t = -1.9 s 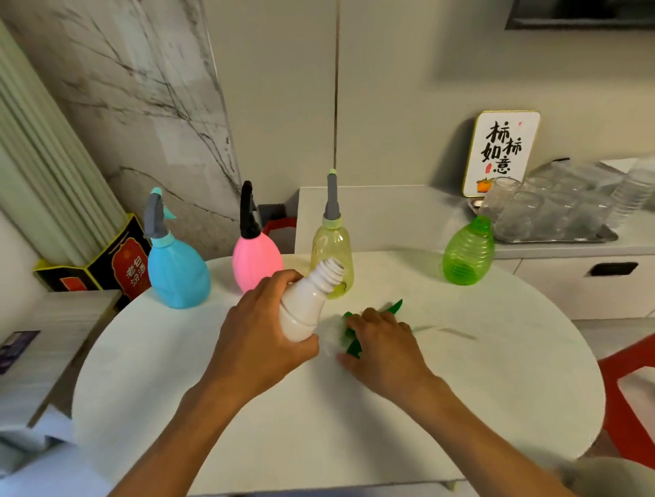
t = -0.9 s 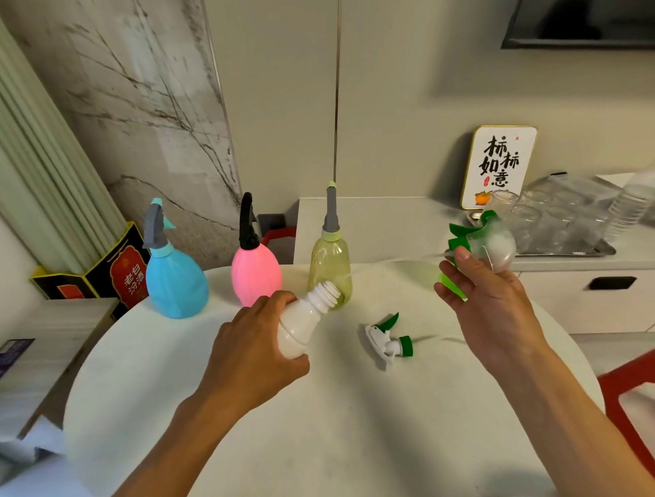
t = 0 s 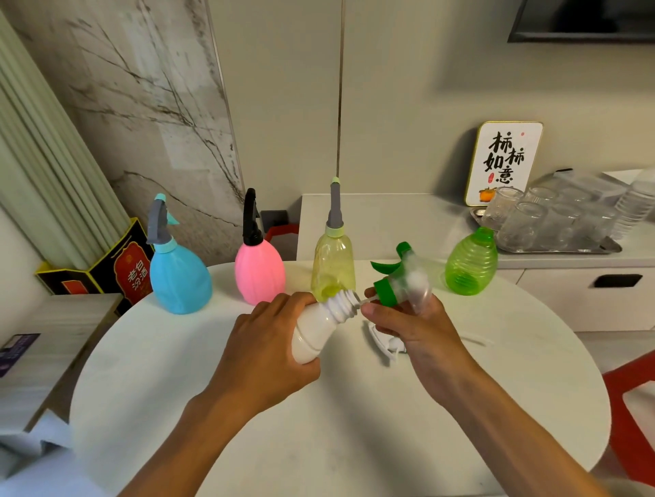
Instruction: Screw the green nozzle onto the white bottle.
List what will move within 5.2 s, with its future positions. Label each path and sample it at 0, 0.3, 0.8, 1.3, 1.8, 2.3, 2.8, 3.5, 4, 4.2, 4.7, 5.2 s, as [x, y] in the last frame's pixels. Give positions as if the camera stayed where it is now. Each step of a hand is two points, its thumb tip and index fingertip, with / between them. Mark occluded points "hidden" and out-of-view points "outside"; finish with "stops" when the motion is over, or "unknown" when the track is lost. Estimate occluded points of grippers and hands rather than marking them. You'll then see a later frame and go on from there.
white plastic bottle: [313, 328] [310, 331] [311, 338] [318, 338] [334, 333] [324, 324] [331, 319] [337, 315] [334, 310] [330, 307] [339, 315] [341, 314]
green and clear spray nozzle: [403, 280] [385, 285] [377, 294] [383, 275] [388, 276] [386, 280] [393, 295] [393, 276] [402, 251] [411, 238] [405, 241] [406, 244]
left hand: [325, 363]/[314, 306] [321, 366]/[314, 307] [320, 373]/[319, 310] [343, 381]/[334, 315] [358, 375]/[339, 316] [347, 356]/[327, 301] [324, 377]/[316, 314] [351, 369]/[330, 303] [365, 365]/[340, 290] [373, 366]/[344, 290] [376, 372]/[352, 300] [373, 374]/[350, 303]
right hand: [365, 309]/[370, 284] [366, 306]/[366, 286] [356, 329]/[377, 251] [368, 312]/[385, 243] [362, 293]/[359, 280] [356, 289]/[349, 289] [362, 287]/[356, 293] [371, 279]/[353, 286] [388, 264]/[369, 262] [397, 258]/[375, 244] [393, 265]/[375, 253] [393, 270]/[380, 256]

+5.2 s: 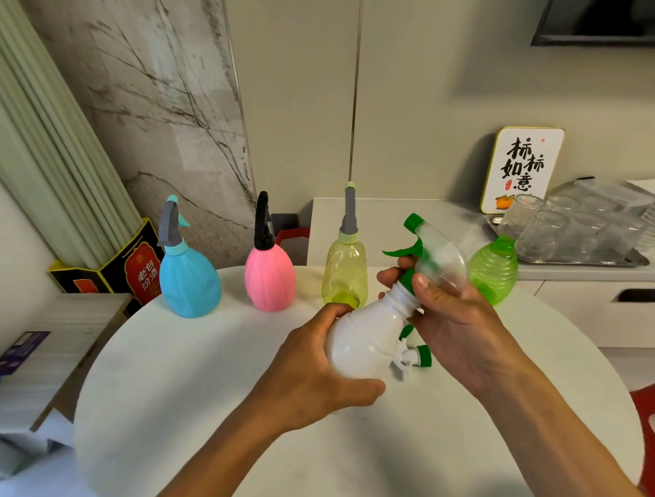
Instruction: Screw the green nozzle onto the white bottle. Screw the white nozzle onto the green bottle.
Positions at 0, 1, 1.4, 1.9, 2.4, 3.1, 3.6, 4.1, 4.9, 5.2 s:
white plastic bottle: [366, 336] [375, 313] [430, 253] [412, 267] [422, 270] stops
green and clear spray nozzle: [429, 254] [416, 228] [467, 169] [426, 205] stops
green ribbed bottle: [493, 272] [493, 272] [493, 272] [493, 272] [493, 272] [502, 270] [425, 345] [362, 326] [354, 333] [362, 341]
white spray nozzle with green trigger: [409, 355] [409, 355] [409, 355] [409, 355] [409, 355] [409, 355] [403, 350] [398, 346] [530, 236] [536, 239]
left hand: [389, 392]/[365, 314] [396, 365]/[358, 299] [368, 346]/[347, 299] [378, 363]/[369, 311] [386, 360]/[382, 312] [393, 359]/[391, 312] [417, 391]/[385, 290] [382, 368]/[343, 291] [363, 381]/[332, 296] [360, 388]/[341, 300]
right hand: [413, 281]/[398, 266] [377, 303]/[369, 276] [417, 230]/[429, 222] [398, 256]/[410, 245] [411, 279]/[425, 239] [471, 279]/[505, 247] [390, 346]/[400, 284] [423, 359]/[411, 342] [521, 253]/[518, 241] [525, 256]/[522, 246]

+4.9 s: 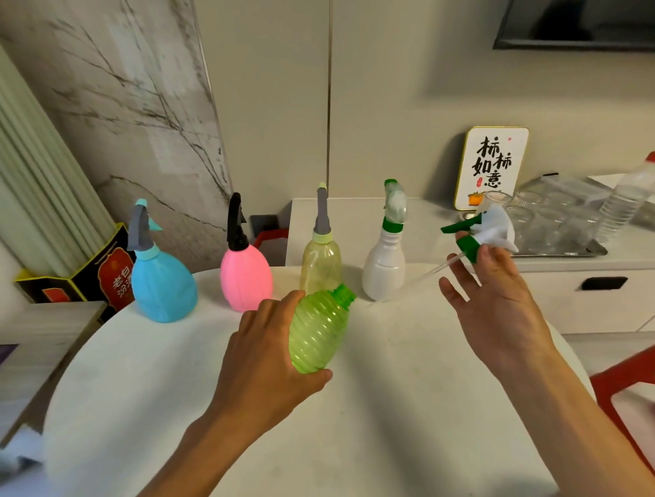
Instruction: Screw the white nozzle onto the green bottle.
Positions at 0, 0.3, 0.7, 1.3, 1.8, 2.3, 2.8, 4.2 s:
green ribbed bottle: [318, 329] [328, 336] [330, 339] [321, 339] [319, 345] [320, 351] [330, 354] [333, 356]
white spray nozzle with green trigger: [487, 231] [493, 233] [440, 247] [379, 295] [383, 311] [385, 326] [398, 338] [401, 341]
left hand: [336, 376]/[305, 295] [334, 383]/[314, 298] [336, 385]/[319, 297] [328, 379]/[313, 296] [320, 382]/[321, 297] [322, 391]/[328, 304] [325, 392]/[335, 308] [326, 393]/[340, 310]
right hand: [479, 246]/[477, 235] [484, 249]/[481, 241] [433, 269]/[430, 257] [365, 316]/[370, 283] [368, 327]/[381, 283] [365, 346]/[362, 320] [367, 355]/[359, 305] [368, 334]/[367, 299]

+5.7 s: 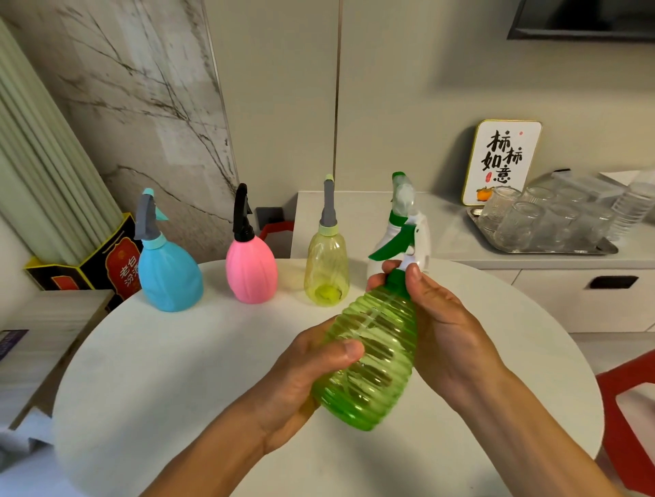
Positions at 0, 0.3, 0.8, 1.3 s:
green ribbed bottle: [370, 357] [378, 343] [374, 362] [375, 352]
white spray nozzle with green trigger: [408, 247] [419, 258] [410, 254] [407, 250]
left hand: [364, 350]/[382, 326] [410, 408]/[377, 317] [375, 410]/[390, 345] [391, 400]/[376, 327]
right hand: [405, 270]/[379, 272] [403, 280]/[391, 280] [410, 279]/[381, 273] [400, 275]/[384, 277]

